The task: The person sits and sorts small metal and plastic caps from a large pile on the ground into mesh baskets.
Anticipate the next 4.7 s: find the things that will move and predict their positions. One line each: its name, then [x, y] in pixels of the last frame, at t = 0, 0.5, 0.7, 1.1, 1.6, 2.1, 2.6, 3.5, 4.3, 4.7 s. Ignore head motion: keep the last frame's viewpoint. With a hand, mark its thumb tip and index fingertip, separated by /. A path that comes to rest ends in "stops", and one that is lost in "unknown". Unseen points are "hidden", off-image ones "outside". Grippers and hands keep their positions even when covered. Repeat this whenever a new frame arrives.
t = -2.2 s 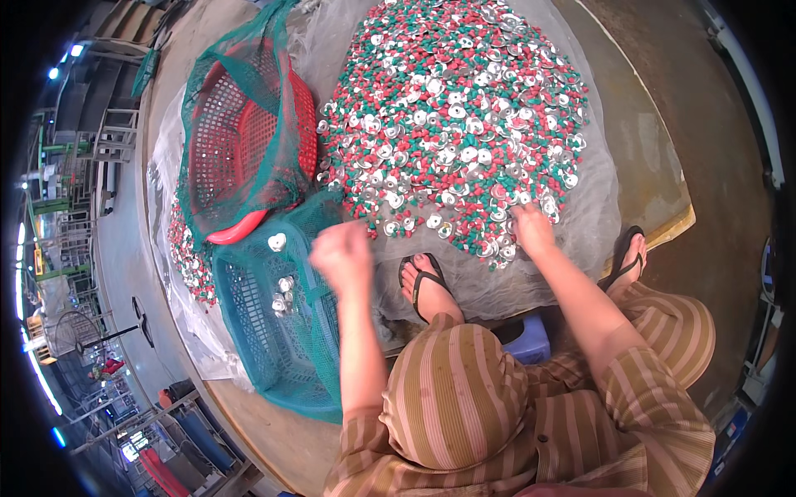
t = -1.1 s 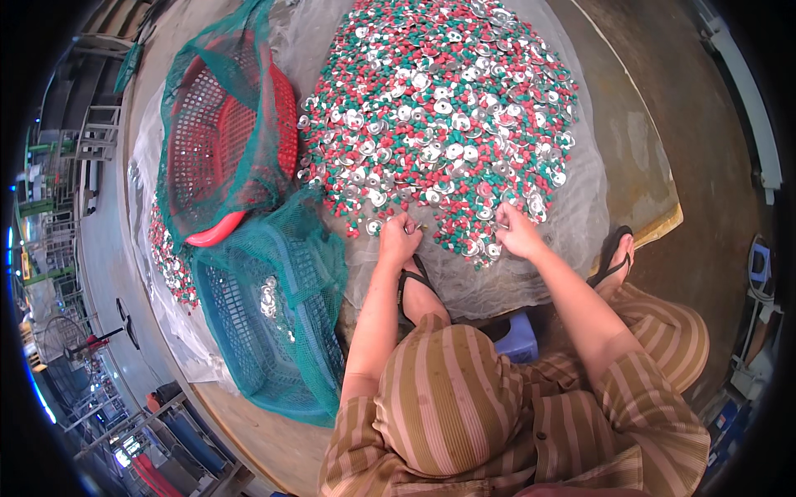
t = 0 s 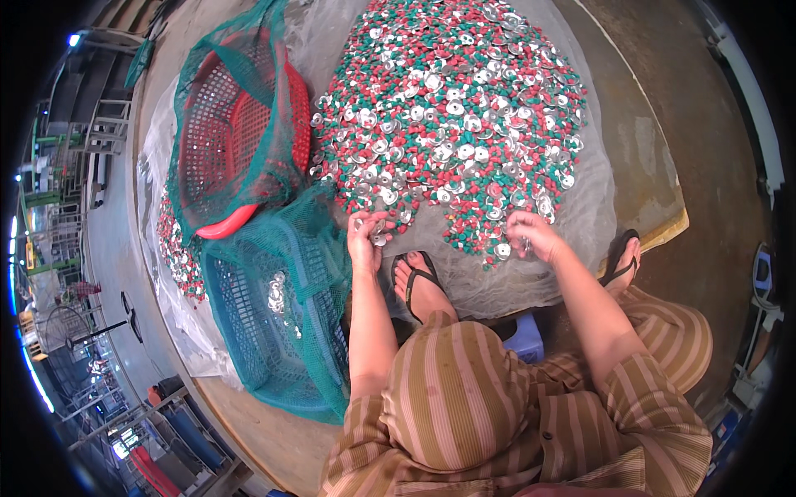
handful of silver metal caps: [377, 234] [396, 220] [400, 233] [437, 230] [286, 277] [279, 297] stops
handful of silver metal caps: hidden hidden hidden hidden hidden hidden hidden hidden [457, 221] [422, 220]
left hand: [375, 218]/[371, 213] [395, 215]/[390, 215] [392, 217]/[400, 219] [438, 221]/[466, 214] [274, 274]/[284, 255] [396, 218]/[396, 207] [448, 232]/[445, 222] [425, 196]/[437, 173] [462, 233]/[460, 216] [427, 210]/[427, 208]
right hand: [511, 235]/[507, 230] [501, 245]/[502, 232] [483, 230]/[487, 223] [440, 250]/[438, 238] [537, 205]/[548, 190] [559, 200]/[556, 197] [539, 221]/[552, 219] [538, 211]/[544, 194] [515, 230]/[519, 218] [515, 236]/[517, 228]

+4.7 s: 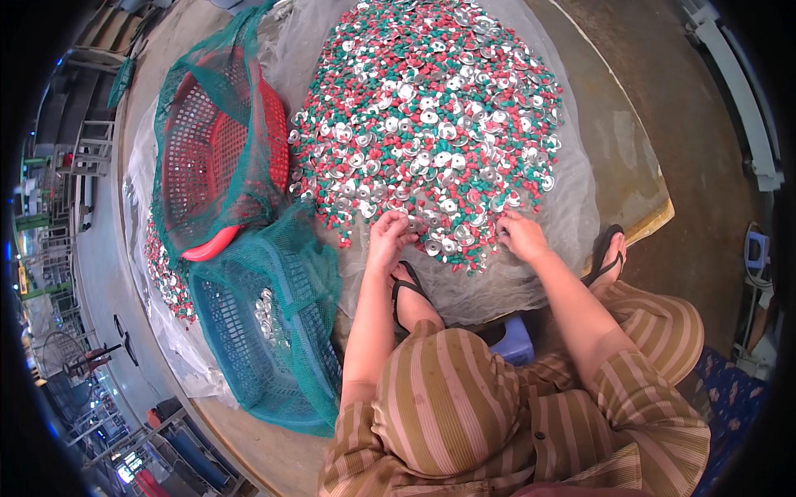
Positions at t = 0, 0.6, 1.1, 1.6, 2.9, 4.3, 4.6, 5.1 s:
handful of silver metal caps: [404, 230] [403, 221] [422, 244] [435, 244] [251, 322] hidden hidden hidden
handful of silver metal caps: hidden hidden hidden hidden hidden [425, 220] [424, 224] [431, 246]
left hand: [409, 219]/[409, 218] [414, 228]/[407, 215] [434, 247]/[426, 234] [443, 250]/[437, 241] [309, 269]/[268, 262] [434, 236]/[429, 225] [435, 235]/[419, 228] [446, 249]/[445, 238]
right hand: [499, 240]/[501, 232] [505, 235]/[504, 222] [504, 220]/[511, 215] [491, 219]/[496, 211] [462, 192]/[464, 203] [494, 210]/[497, 206] [493, 211]/[494, 208] [474, 218]/[487, 215]

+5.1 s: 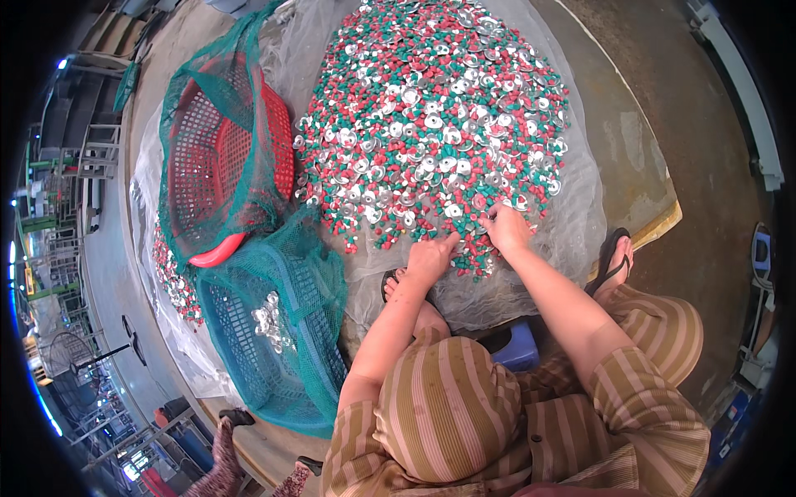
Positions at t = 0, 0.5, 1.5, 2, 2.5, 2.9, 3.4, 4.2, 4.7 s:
handful of silver metal caps: [438, 251] [428, 238] [428, 225] [441, 227] [416, 227] [420, 232] [427, 218] [455, 259] [257, 300]
handful of silver metal caps: [495, 219] [514, 215] [516, 229] [509, 227] [520, 239] [499, 244] [500, 244] [506, 242] [481, 241]
left hand: [452, 254]/[451, 243] [437, 245]/[433, 235] [418, 230]/[429, 218] [445, 231]/[438, 218] [419, 228]/[420, 215] [427, 239]/[420, 230] [439, 225]/[428, 215] [460, 270]/[462, 257] [270, 293]/[230, 286]
right hand: [481, 222]/[494, 220] [516, 211]/[513, 203] [506, 226]/[505, 223] [499, 240]/[510, 232] [508, 228]/[510, 226] [489, 257]/[497, 245] [491, 252]/[500, 242] [498, 233]/[494, 229] [464, 226]/[453, 232]

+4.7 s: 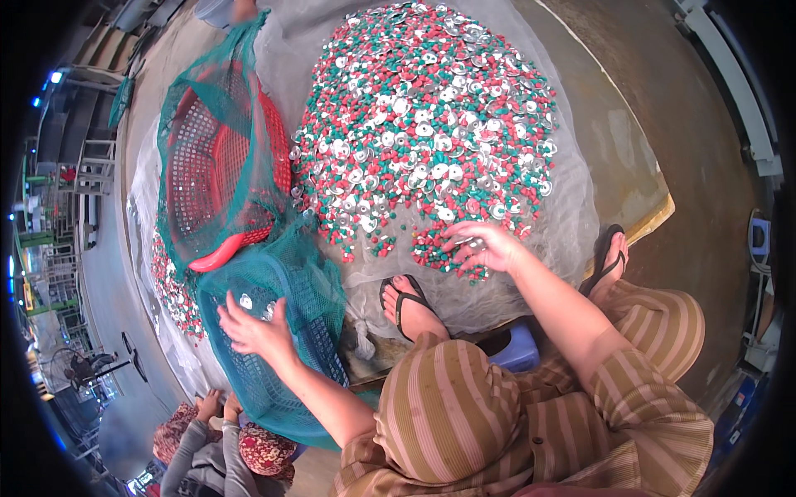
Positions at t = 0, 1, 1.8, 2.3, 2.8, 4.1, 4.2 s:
handful of silver metal caps: hidden hidden [440, 243] [413, 247] [400, 230] [426, 225] [426, 224]
handful of silver metal caps: hidden hidden [504, 217] [470, 232] [474, 223] stops
left hand: [272, 300]/[232, 293] [253, 268]/[244, 264] [445, 255]/[442, 224] [421, 254]/[417, 236] [413, 234]/[407, 225] [427, 226]/[421, 214] [430, 227]/[424, 215]
right hand: [461, 229]/[450, 236] [544, 196]/[552, 184] [495, 199]/[498, 206] [464, 251]/[469, 231] [467, 227]/[471, 225] [462, 214]/[464, 213] [459, 217]/[460, 215]

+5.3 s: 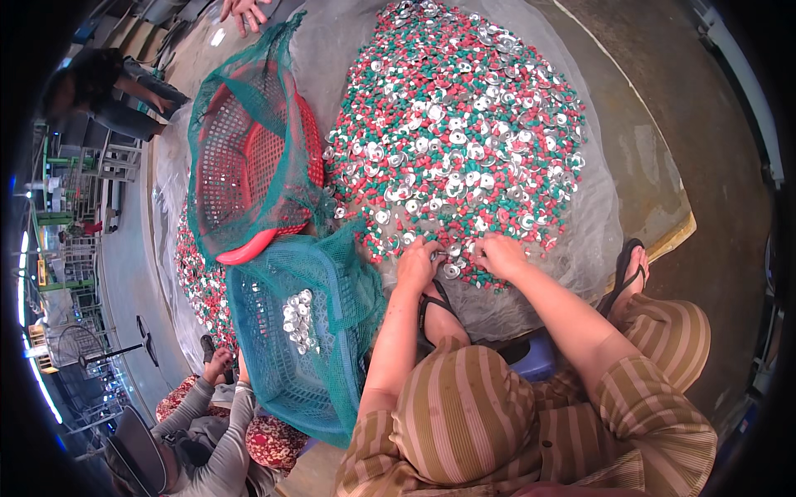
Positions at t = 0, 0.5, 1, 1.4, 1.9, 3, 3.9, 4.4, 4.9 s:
handful of silver metal caps: [435, 255] [447, 239] [450, 268] [421, 275] [265, 324] hidden hidden hidden hidden
handful of silver metal caps: [483, 255] [482, 243] [485, 242] [485, 257] [495, 231] [492, 246] [508, 235] [508, 231] [419, 276]
handful of silver metal caps: hidden hidden hidden hidden hidden [462, 258] [454, 244] [314, 286] hidden
left hand: [443, 258]/[438, 248] [452, 243]/[447, 228] [451, 272]/[448, 258] [429, 270]/[424, 268] [263, 301]/[263, 309] [469, 267]/[470, 239] [466, 249]/[454, 236] [332, 275]/[314, 268] [405, 253]/[430, 236]
right hand: [478, 262]/[483, 255] [481, 249]/[482, 236] [479, 254]/[482, 247] [476, 263]/[476, 255] [483, 238]/[487, 235] [483, 254]/[484, 245] [505, 226]/[503, 219] [508, 210]/[499, 215] [405, 288]/[405, 261]

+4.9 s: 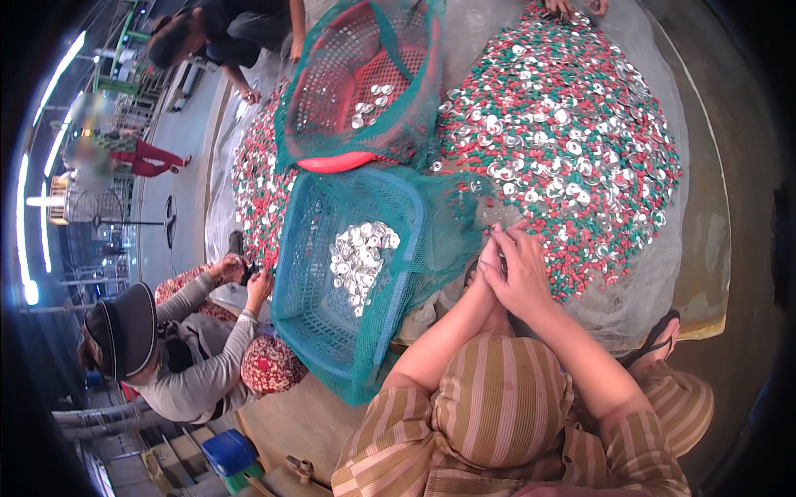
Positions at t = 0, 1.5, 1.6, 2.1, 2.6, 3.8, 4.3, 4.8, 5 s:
left hand: [492, 229]/[519, 223] [388, 249]/[389, 245] [390, 246]/[389, 245] [395, 217]/[392, 217] [556, 238]/[563, 226] [550, 176]/[547, 170] [520, 150]/[542, 149] [522, 233]/[540, 232] [519, 227]/[530, 215]
right hand: [489, 260]/[499, 235] [604, 206]/[609, 193] [604, 208]/[609, 195] [622, 222]/[628, 218] [593, 261]/[601, 245] [606, 266]/[603, 271] [564, 249]/[572, 238] [576, 252]/[586, 253] [576, 257]/[585, 255]

